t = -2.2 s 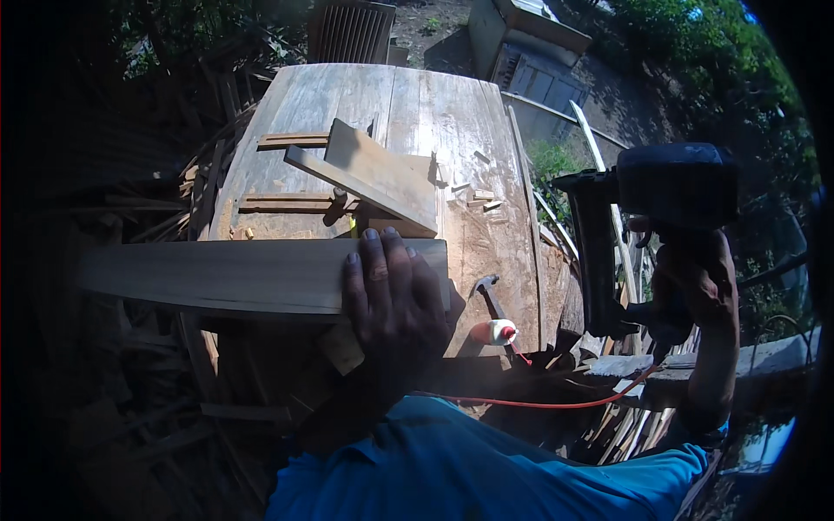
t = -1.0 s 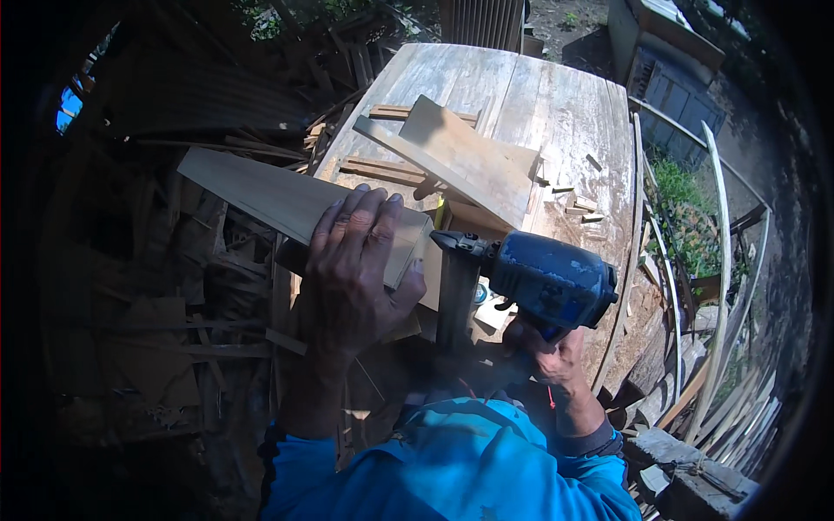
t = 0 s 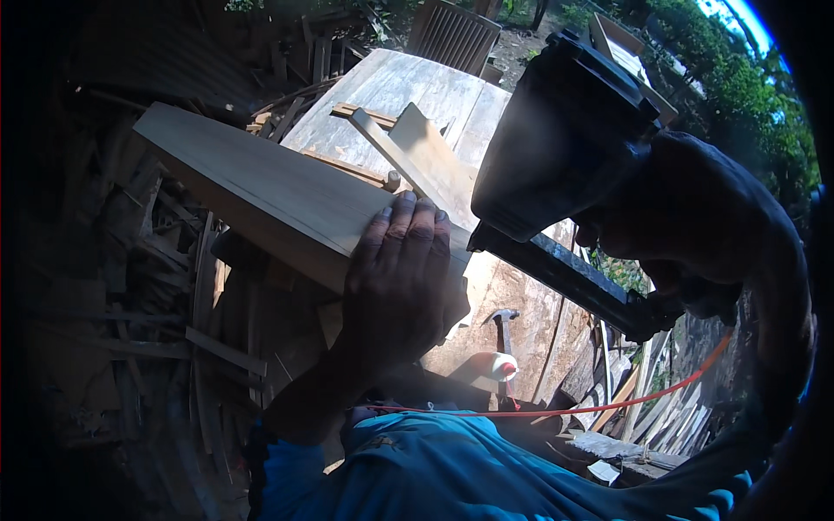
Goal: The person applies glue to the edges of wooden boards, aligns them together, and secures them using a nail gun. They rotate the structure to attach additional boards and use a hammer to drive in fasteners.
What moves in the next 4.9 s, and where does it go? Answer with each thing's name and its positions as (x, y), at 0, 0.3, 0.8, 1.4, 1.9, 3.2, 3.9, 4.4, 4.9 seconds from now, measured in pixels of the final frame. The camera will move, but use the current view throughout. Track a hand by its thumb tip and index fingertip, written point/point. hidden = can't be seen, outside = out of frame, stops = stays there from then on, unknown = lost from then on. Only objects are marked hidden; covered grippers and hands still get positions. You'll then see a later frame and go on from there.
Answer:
wooden board assembly: (293, 208) (294, 208) (296, 213) (293, 211) (287, 213) (305, 234) (304, 234) (269, 231) (287, 258)
blue pneumatic nail gun: (573, 182) (581, 191) (585, 200) (581, 202) (600, 211) (579, 218) (577, 275) (595, 372) (553, 452)
left hand: (456, 275)/(444, 212) (464, 273)/(446, 223) (464, 282)/(461, 223) (455, 276)/(451, 212) (428, 241)/(444, 196) (407, 258)/(434, 187) (367, 254)/(391, 180) (278, 225)/(318, 146) (251, 264)/(307, 221)
right hand: (607, 249)/(593, 230) (610, 249)/(596, 231) (620, 268)/(604, 235) (606, 268)/(594, 223) (627, 279)/(604, 234) (614, 294)/(598, 230) (585, 351)/(582, 314) (596, 414)/(604, 380) (525, 486)/(550, 454)

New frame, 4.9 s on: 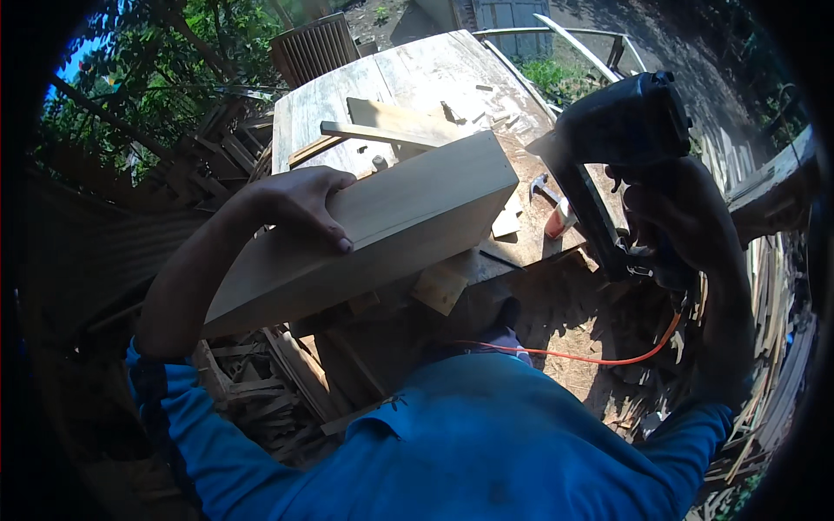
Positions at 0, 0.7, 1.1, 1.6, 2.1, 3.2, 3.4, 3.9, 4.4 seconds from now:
blue pneumatic nail gun: (619, 159) (583, 229) (586, 213) (579, 147) (586, 127) (605, 188) (600, 209) (624, 197) (574, 113)
left hand: (347, 252)/(354, 211) (335, 234)/(349, 218) (364, 225)/(375, 151) (445, 183)/(420, 123) (458, 176)/(424, 134) (442, 184)/(406, 129) (473, 170)/(454, 112) (469, 176)/(441, 124) (440, 192)/(400, 146)
right hand: (632, 193)/(621, 166) (603, 247)/(597, 219) (596, 226)/(600, 229) (597, 165)/(590, 137) (585, 139)/(588, 122) (606, 221)/(607, 192) (601, 237)/(600, 215) (625, 217)/(627, 203) (598, 135)/(594, 116)

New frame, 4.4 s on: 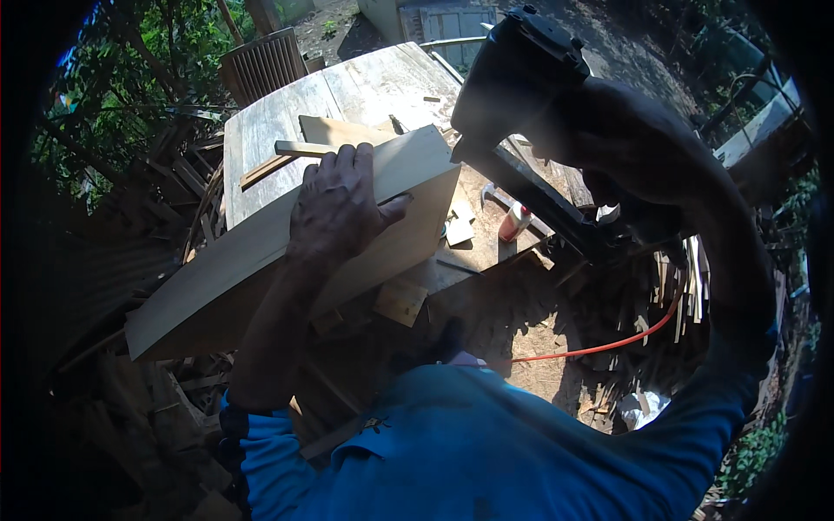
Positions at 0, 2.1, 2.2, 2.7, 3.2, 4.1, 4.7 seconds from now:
wooden board assembly: (326, 247) (293, 257) (293, 256) (300, 249) (295, 255) (296, 259) (275, 277)
blue pneumatic nail gun: (534, 124) (500, 121) (500, 122) (498, 127) (405, 140) (414, 147) (310, 190)
left hand: (403, 204)/(362, 161) (296, 261)/(252, 204) (295, 263)/(251, 205) (301, 262)/(258, 203) (297, 272)/(256, 207) (304, 274)/(256, 212) (309, 269)/(259, 213)
right hand: (557, 143)/(552, 125) (532, 139)/(512, 114) (532, 143)/(511, 119) (527, 154)/(511, 130) (423, 177)/(426, 160) (446, 186)/(433, 145) (327, 236)/(332, 192)

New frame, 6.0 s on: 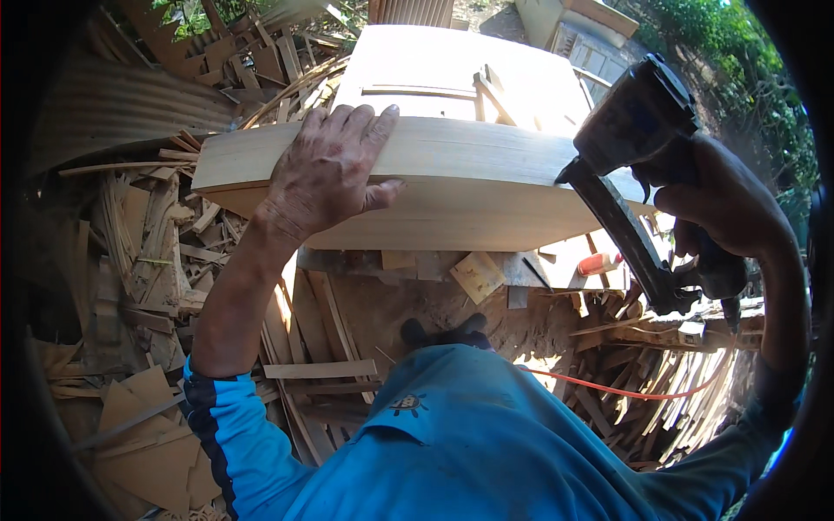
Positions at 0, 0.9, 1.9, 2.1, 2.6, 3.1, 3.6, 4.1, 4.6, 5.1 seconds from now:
wooden board assembly: (410, 189) (407, 180) (387, 182) (365, 190) (363, 186) (363, 171) (348, 179) (344, 182) (343, 177) (331, 184)
blue pneumatic nail gun: (641, 163) (554, 125) (551, 126) (555, 129) (558, 132) (555, 112) (407, 88) (405, 85) (403, 87) (387, 101)
left hand: (399, 182)/(386, 108) (402, 191)/(393, 111) (412, 192)/(395, 112) (348, 177)/(332, 98) (306, 189)/(294, 110) (307, 183)/(305, 113) (309, 191)/(311, 124) (309, 193)/(311, 125) (308, 194)/(311, 126) (301, 197)/(303, 132)
right hand: (666, 200)/(660, 168) (586, 164)/(574, 142) (596, 175)/(589, 133) (601, 173)/(586, 128) (609, 176)/(587, 131) (601, 146)/(581, 114) (451, 98)/(436, 73) (446, 101)/(436, 69) (441, 108)/(440, 75) (402, 132)/(424, 96)

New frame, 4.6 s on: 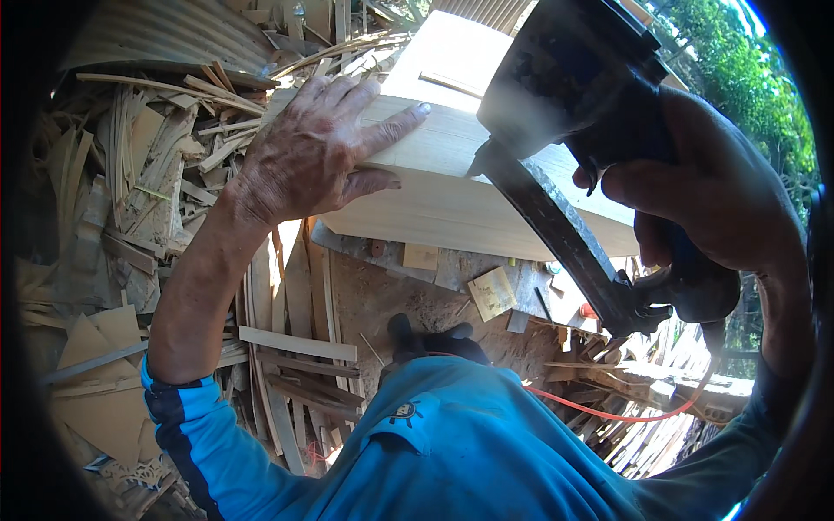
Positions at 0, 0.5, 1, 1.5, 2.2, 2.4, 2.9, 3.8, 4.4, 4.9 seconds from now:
wooden board assembly: (443, 182) (429, 186) (469, 197) (453, 217) (433, 236) (432, 230) (392, 224) (474, 207) (463, 162) (431, 159)
blue pneumatic nail gun: (584, 137) (578, 152) (671, 197) (673, 226) (662, 227) (630, 199) (433, 170) (698, 323) (561, 268) (558, 261)
left hand: (395, 186)/(422, 111) (384, 187)/(416, 116) (391, 194)/(419, 117) (300, 209)/(313, 116) (308, 227)/(287, 134) (312, 207)/(294, 145) (315, 194)/(305, 144) (279, 193)/(281, 140) (187, 173)/(211, 130) (170, 187)/(192, 149)
right hand: (626, 186)/(615, 141) (606, 204)/(608, 161) (672, 226)/(671, 187) (691, 254)/(686, 222) (677, 253)/(671, 245) (663, 254)/(641, 205) (482, 227)/(504, 178) (714, 320)/(700, 318) (571, 263)/(560, 268) (612, 302)/(615, 295)

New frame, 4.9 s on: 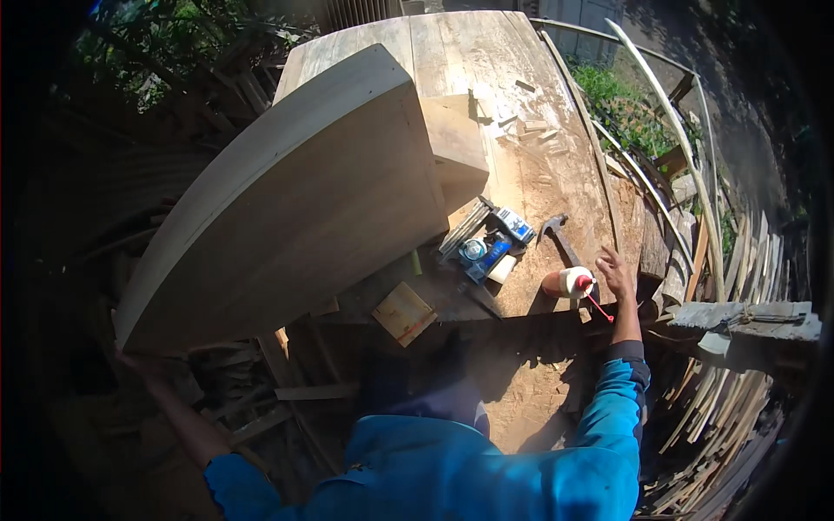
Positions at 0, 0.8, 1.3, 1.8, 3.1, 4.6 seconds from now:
wooden board assembly: (293, 208) (284, 245) (215, 311) (191, 324) (200, 327) (279, 260)
claw hammer: (562, 242) (699, 168) (173, 291) (99, 291) (132, 327) (509, 389)
left hand: (114, 334)/(121, 306) (146, 324)/(151, 290) (161, 319)/(158, 291) (160, 322)/(150, 298) (154, 322)/(147, 292) (177, 324)/(146, 265)
right hand: (608, 257)/(611, 245) (700, 183)/(707, 176) (264, 280)/(288, 214) (143, 345)/(101, 312) (156, 367)/(116, 336) (511, 393)/(520, 381)

